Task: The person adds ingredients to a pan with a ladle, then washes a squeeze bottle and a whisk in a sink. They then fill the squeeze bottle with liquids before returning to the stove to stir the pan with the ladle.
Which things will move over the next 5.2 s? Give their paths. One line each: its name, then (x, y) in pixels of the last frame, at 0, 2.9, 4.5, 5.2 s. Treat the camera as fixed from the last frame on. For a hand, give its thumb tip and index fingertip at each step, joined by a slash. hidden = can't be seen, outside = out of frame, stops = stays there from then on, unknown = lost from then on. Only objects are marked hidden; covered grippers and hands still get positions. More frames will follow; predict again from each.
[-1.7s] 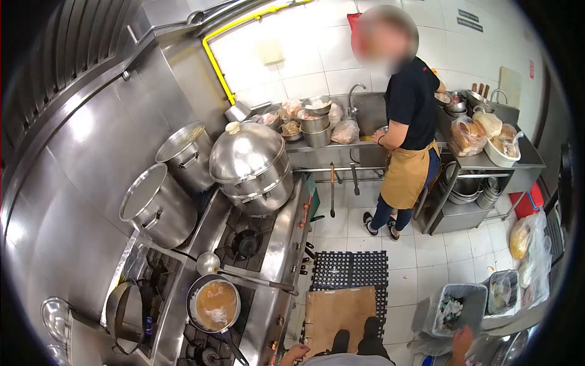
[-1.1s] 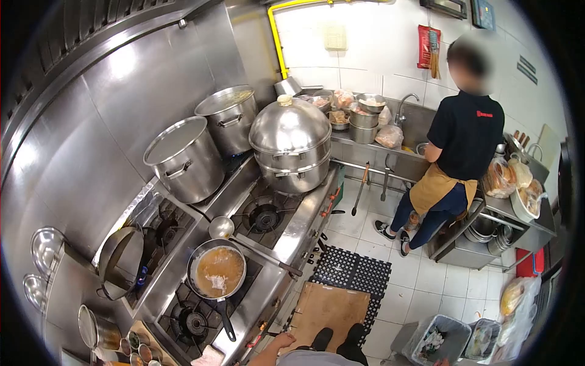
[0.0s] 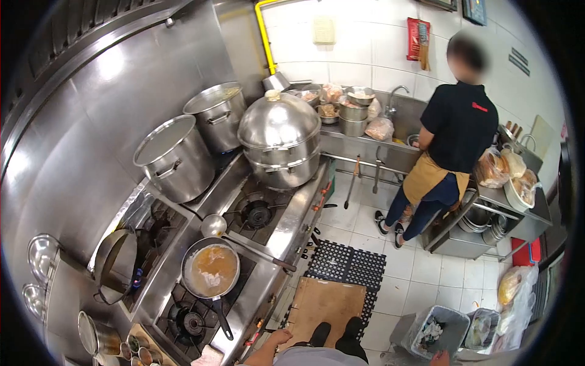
left hand: (294, 336)/(290, 337) (297, 335)/(295, 334) (297, 337)/(294, 337) (280, 352)/(277, 352)
right hand: (437, 353)/(441, 353) (436, 353)/(441, 353) (436, 353)/(443, 349) (415, 311)/(418, 308)

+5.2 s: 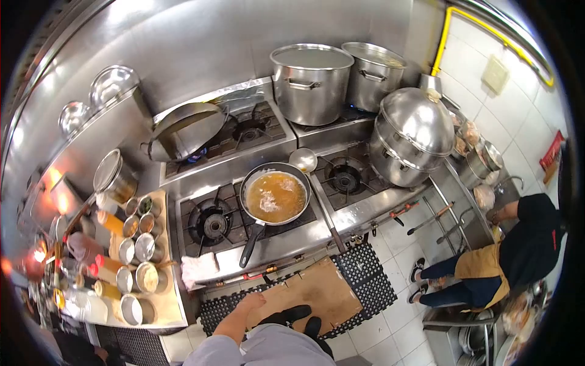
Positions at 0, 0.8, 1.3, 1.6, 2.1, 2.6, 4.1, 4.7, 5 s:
left hand: (264, 305)/(261, 303) (243, 364)/(242, 365) (168, 335)/(190, 322) (207, 318)/(218, 317) (232, 314)/(231, 314) (347, 309)/(346, 310) (420, 312)/(417, 309) (431, 350)/(429, 347) (418, 336)/(417, 332)
right hand: (381, 363)/(384, 363) (349, 319)/(348, 320) (251, 311)/(229, 313) (245, 306)/(234, 307) outside/(296, 355) outside outside outside outside

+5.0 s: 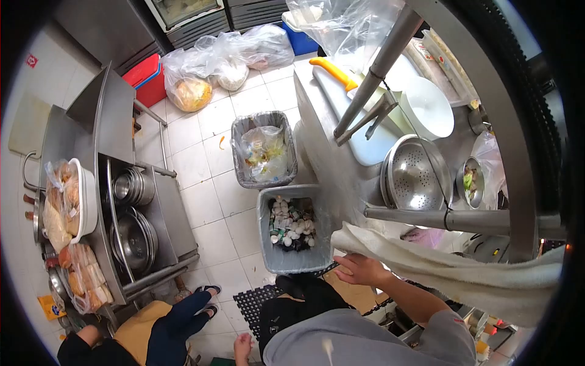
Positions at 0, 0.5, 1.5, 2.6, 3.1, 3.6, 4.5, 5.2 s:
left hand: (249, 334)/(248, 333) (239, 329)/(238, 326) (152, 218)/(154, 214) (86, 142)/(87, 147) (79, 140)/(81, 150) (71, 148)/(74, 153) (54, 161)/(59, 165) (66, 160)/(68, 161)
right hand: (338, 272)/(338, 258) (339, 273)/(338, 260) (299, 236)/(301, 223) (51, 171)/(56, 174) (53, 190)/(54, 194) (70, 160)/(71, 162) (52, 156)/(57, 164) (51, 168)/(52, 170)

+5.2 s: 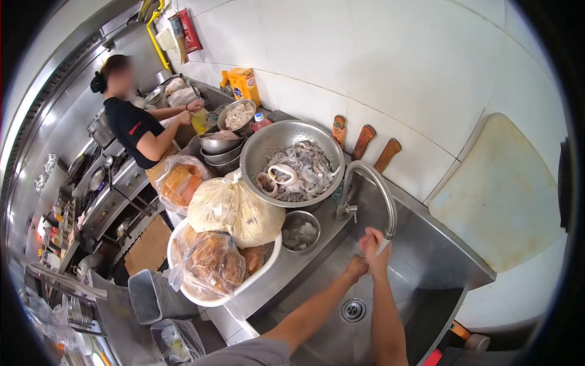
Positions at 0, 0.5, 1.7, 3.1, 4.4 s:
left hand: (373, 258)/(373, 259) (370, 262)/(372, 259) (364, 263)/(371, 265) (396, 244)/(395, 248) unknown
right hand: (368, 233)/(365, 232) (343, 194)/(346, 190) (368, 265)/(362, 263) (356, 227)/(357, 222) unknown

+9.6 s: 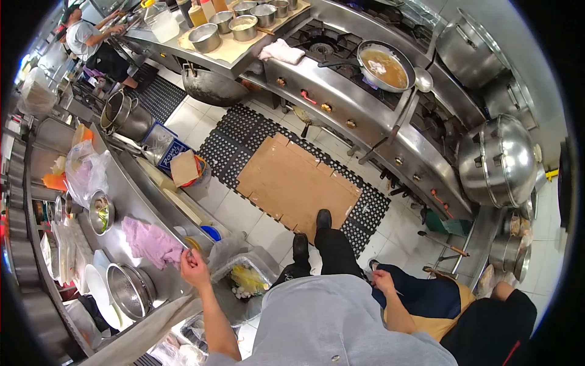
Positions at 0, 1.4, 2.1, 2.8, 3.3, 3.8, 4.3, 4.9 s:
long-handled steel ladle: (405, 110) (405, 110) (405, 110) (405, 110) (429, 103) (404, 91) (403, 91) (408, 103)
left hand: (193, 250)/(188, 250) (219, 175)/(220, 178) (255, 140)/(252, 141) (251, 157)/(250, 161) (248, 157)/(249, 161) (260, 160)/(258, 164) (254, 162)/(254, 166) (247, 165)/(243, 170)
right hand: (374, 275)/(371, 275) (292, 148)/(284, 144) (293, 149)/(294, 145) (399, 138)/(396, 143) (426, 112)/(426, 109) (407, 115)/(414, 109) (422, 101)/(419, 100) (396, 134)/(400, 130)

